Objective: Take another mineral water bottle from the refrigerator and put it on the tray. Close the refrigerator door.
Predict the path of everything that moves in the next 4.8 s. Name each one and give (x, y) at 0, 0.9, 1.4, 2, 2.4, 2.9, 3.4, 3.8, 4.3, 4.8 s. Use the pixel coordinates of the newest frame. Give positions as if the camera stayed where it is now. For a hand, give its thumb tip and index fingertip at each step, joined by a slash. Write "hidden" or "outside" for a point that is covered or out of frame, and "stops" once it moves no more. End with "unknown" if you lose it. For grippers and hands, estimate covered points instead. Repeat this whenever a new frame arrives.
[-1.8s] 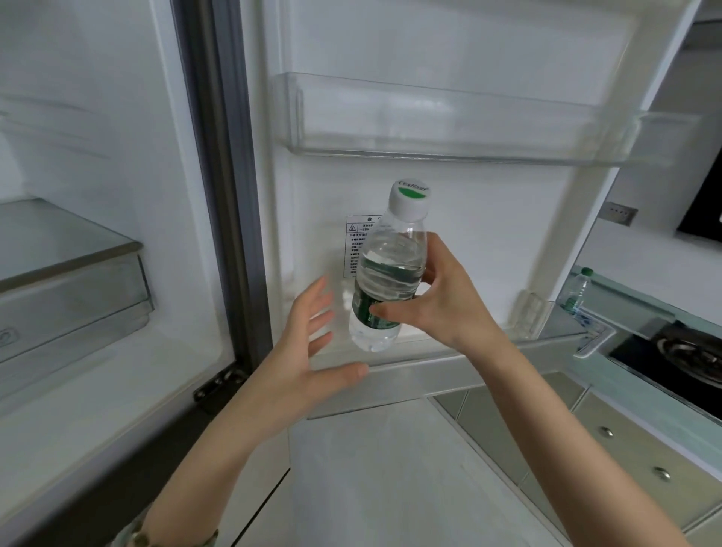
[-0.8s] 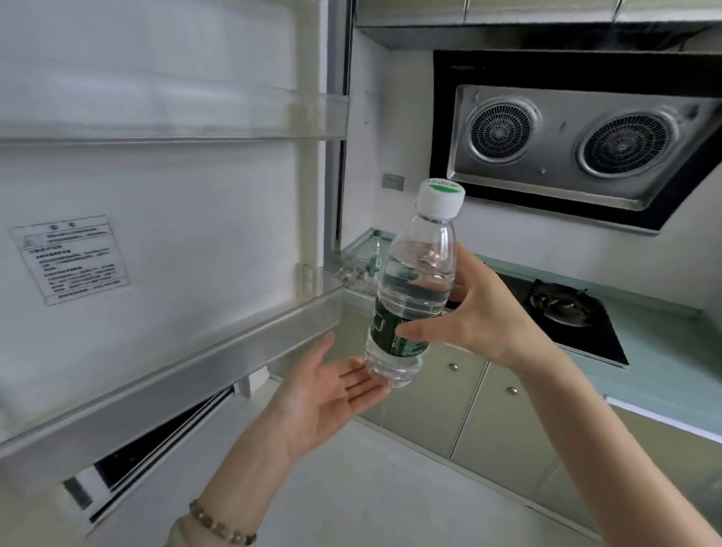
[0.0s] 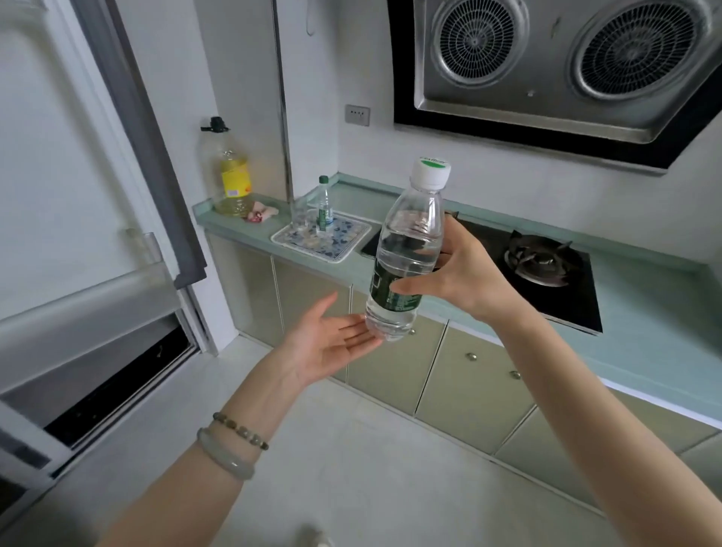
white-capped water bottle with green label: (406, 254) (383, 182) (371, 169) (352, 203) (352, 216) (352, 218) stops
left hand: (344, 295)/(375, 323) (347, 209)/(365, 229) (347, 208)/(350, 205) (344, 227)/(341, 229) (340, 236)/(339, 242) (336, 237)/(341, 244) (331, 230)/(339, 239) (330, 202)/(335, 209) (352, 157)/(338, 134) (395, 159)/(390, 126)
right hand: (393, 290)/(409, 231) (376, 196)/(386, 169) (369, 179)/(372, 158) (346, 206)/(350, 191) (345, 221)/(351, 205) (344, 222)/(351, 206) (344, 220)/(351, 209) (353, 197)/(359, 182) (371, 161)/(390, 133) (412, 168)/(435, 139)

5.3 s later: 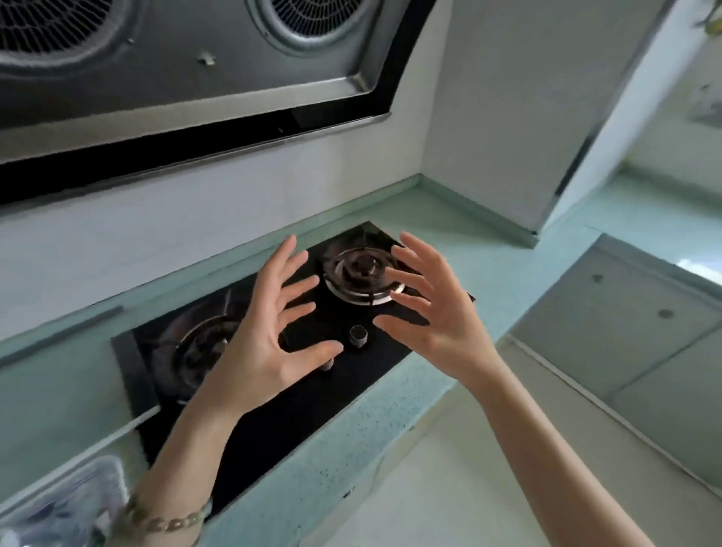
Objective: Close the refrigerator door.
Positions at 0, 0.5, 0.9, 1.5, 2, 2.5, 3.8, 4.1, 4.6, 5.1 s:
left hand: (342, 347)/(298, 236) (566, 389)/(564, 272) outside outside unknown
right hand: (376, 320)/(399, 238) (602, 400)/(690, 332) outside unknown

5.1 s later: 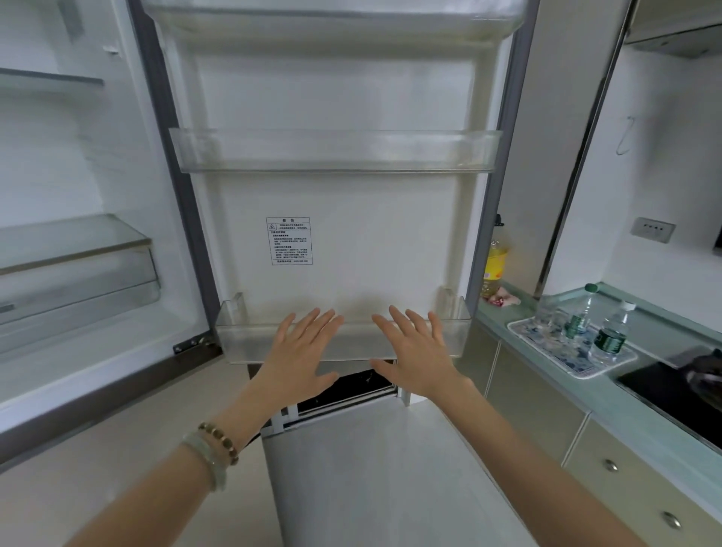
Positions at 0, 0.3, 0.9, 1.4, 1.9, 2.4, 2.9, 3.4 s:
upper refrigerator door: (338, 175) (338, 175) (311, 197) (222, 257) outside outside outside outside
left hand: (339, 371)/(340, 312) (329, 379)/(333, 319) (248, 436)/(257, 359) outside/(120, 454) outside unknown
right hand: (371, 357)/(375, 310) (365, 369)/(370, 318) (302, 459)/(302, 387) outside outside outside outside outside

